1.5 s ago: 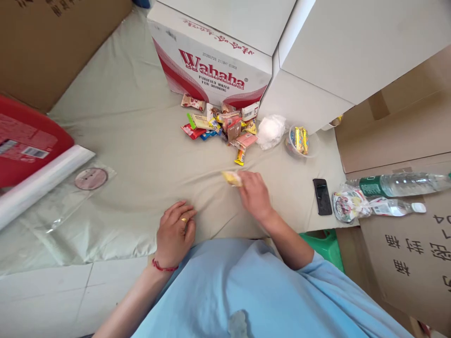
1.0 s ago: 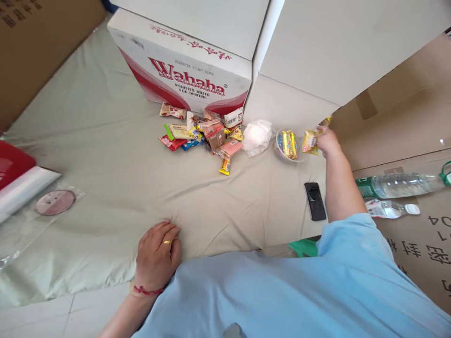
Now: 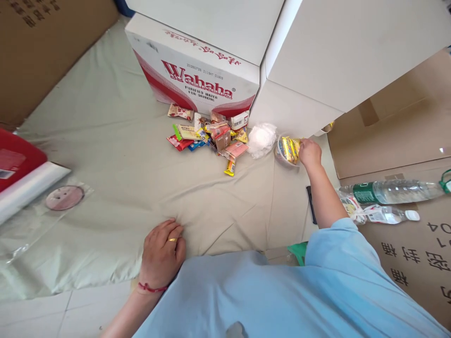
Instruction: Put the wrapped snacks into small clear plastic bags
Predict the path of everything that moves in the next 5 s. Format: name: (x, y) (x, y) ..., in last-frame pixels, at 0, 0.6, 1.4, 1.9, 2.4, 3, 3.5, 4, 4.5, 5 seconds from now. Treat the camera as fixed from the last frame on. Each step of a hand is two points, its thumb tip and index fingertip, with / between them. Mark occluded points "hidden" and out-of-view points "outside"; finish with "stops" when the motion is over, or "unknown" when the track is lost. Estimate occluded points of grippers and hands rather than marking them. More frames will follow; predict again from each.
clear plastic wrap piece: hidden (259, 140) (232, 205) (226, 203) (224, 210) (222, 218) (222, 203) (214, 214) (204, 205) (212, 200)
left hand: (179, 236)/(186, 229) (178, 237)/(185, 232) (236, 211)/(227, 196) (212, 200)/(205, 207) (219, 214)/(213, 216) (215, 201)/(210, 206) (184, 187)/(177, 195) (167, 201)/(165, 207) (160, 177)/(152, 181) (200, 215)/(192, 211)
right hand: (305, 144)/(300, 142) (256, 141)/(255, 141) (244, 199)/(245, 202) (248, 202)/(250, 189) (236, 206)/(229, 203) (237, 212)/(229, 215) (255, 209)/(252, 211) (240, 198)/(239, 185) (236, 197)/(237, 196) (238, 197)/(239, 196)

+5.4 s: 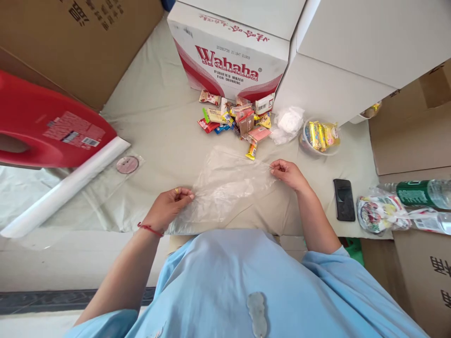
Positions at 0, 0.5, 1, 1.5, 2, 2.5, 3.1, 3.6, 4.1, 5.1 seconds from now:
pink snack packet: (242, 110) (242, 110) (242, 110) (242, 110) (243, 112) (269, 129) (236, 182) (233, 182) (249, 177) (229, 190)
left hand: (197, 196)/(192, 195) (215, 192)/(221, 179) (207, 188)/(211, 173) (204, 190)/(207, 175) (204, 190)/(207, 174) (204, 190)/(206, 175) (211, 192)/(210, 176) (204, 190)/(206, 174) (206, 191)/(207, 174) (208, 191)/(205, 174)
right hand: (271, 171)/(271, 169) (252, 202)/(245, 198) (276, 193)/(263, 189) (265, 193)/(257, 192) (243, 127)/(237, 105) (277, 130)/(277, 131) (244, 185)/(240, 171) (244, 192)/(237, 177) (256, 184)/(255, 174) (257, 152)/(248, 149)

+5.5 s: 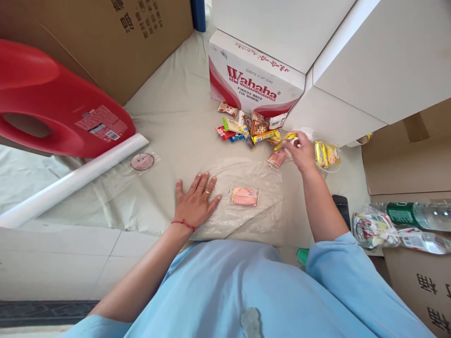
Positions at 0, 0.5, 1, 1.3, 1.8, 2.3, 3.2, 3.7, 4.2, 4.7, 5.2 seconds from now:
clear plastic wrap piece: (241, 195) (236, 198) (237, 198) (237, 198) (241, 192) (239, 185) (236, 182) (232, 185) (239, 192) (242, 193) (251, 192)
pink snack packet: (245, 196) (245, 196) (245, 196) (245, 196) (245, 196) (245, 196) (254, 198) (252, 196) (249, 195) (246, 194) (249, 189)
small yellow snack bar: (285, 142) (236, 194) (235, 197) (243, 197) (252, 196) (252, 196) (256, 198) (239, 191) (235, 191) (242, 191) (250, 188)
left hand: (218, 195)/(218, 177) (218, 195)/(218, 178) (218, 195)/(217, 178) (211, 196)/(209, 177) (203, 207)/(206, 207) (198, 176)/(197, 171) (243, 202)/(249, 193) (241, 199)/(243, 197) (220, 183)/(221, 177) (221, 190)/(218, 177) (246, 199)/(249, 189)
right hand: (285, 141)/(285, 135) (235, 202)/(234, 187) (238, 202)/(234, 190) (247, 209)/(246, 191) (270, 216)/(263, 215) (268, 188)/(263, 184) (248, 172)/(247, 161) (249, 192)/(245, 193) (246, 200)/(231, 199) (242, 208)/(232, 200) (245, 206)/(236, 201)

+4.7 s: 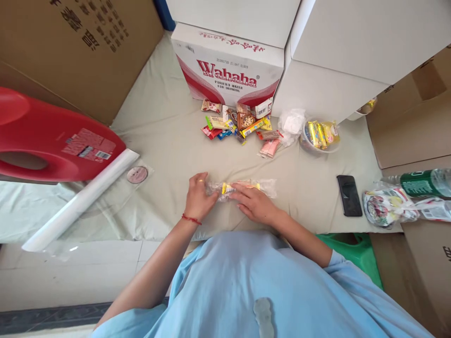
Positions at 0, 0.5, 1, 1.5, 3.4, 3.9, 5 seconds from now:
clear plastic wrap piece: (238, 190) (245, 187) (248, 190) (236, 182) (316, 131) (322, 132) (322, 132)
pink snack packet: (241, 190) (242, 184) (243, 186) (234, 183) (318, 130) (324, 132) (324, 132)
small yellow snack bar: (236, 188) (242, 184) (245, 186) (230, 180) (312, 133) hidden (311, 135)
clear plastic wrap piece: hidden hidden hidden hidden hidden (294, 125) (247, 186)
left hand: (217, 190)/(212, 177) (241, 195)/(243, 184) (242, 202)/(246, 185) (242, 203)/(248, 189) (197, 209)/(199, 203) (203, 212)/(207, 207) (233, 181)/(236, 178)
right hand: (240, 204)/(228, 198) (241, 202)/(231, 199) (270, 198)/(271, 197) (242, 181)/(241, 185) (330, 124)/(324, 124) (302, 129)/(298, 127) (253, 189)/(254, 190)

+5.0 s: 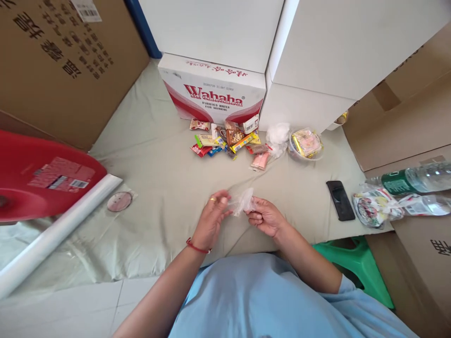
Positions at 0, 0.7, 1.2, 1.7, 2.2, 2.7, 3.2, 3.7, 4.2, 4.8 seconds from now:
clear plastic wrap piece: (242, 202) (246, 208) (225, 200) (229, 195) (219, 211) (233, 216) (237, 210) (236, 215) (227, 211) (234, 208)
left hand: (227, 198)/(229, 194) (223, 201)/(216, 204) (207, 198)/(200, 203) (200, 195)/(194, 201) (192, 188)/(187, 203) (195, 186)/(198, 195) (218, 213)/(215, 214) (203, 215)/(196, 217) (181, 208)/(185, 210) (204, 181)/(205, 173)
right hand: (248, 204)/(249, 205) (266, 191)/(269, 186) (238, 208)/(240, 202) (255, 206)/(258, 204) (234, 214)/(235, 201) (253, 188)/(256, 189) (256, 179)/(262, 183) (260, 181)/(264, 181) (260, 167)/(256, 159) (282, 225)/(271, 225)

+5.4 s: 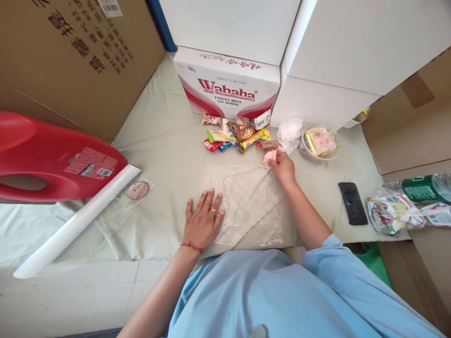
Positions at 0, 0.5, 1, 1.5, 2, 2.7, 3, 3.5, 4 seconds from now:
clear plastic wrap piece: (248, 205) (247, 206) (239, 205) (235, 208) (238, 203) (238, 203) (237, 205) (234, 205) (238, 199)
pink snack packet: (270, 157) (273, 179) (238, 195) (251, 188) (237, 199) stops
blue and yellow snack bar: (238, 146) (238, 146) (238, 146) (238, 146) (238, 146) (240, 184) (234, 193) (237, 199) (239, 199)
left hand: (221, 211)/(222, 195) (226, 213)/(223, 194) (227, 211)/(221, 191) (212, 199)/(215, 185) (214, 193)/(214, 178) (214, 193)/(213, 178) (214, 193)/(213, 179) (201, 207)/(201, 189) (203, 226)/(207, 227)
right hand: (270, 160)/(275, 153) (282, 181)/(280, 174) (240, 204)/(234, 191) (254, 194)/(249, 182) (239, 172)/(237, 168) (242, 191)/(237, 181) (239, 198)/(233, 188) (247, 204)/(241, 192) (271, 226)/(265, 228)

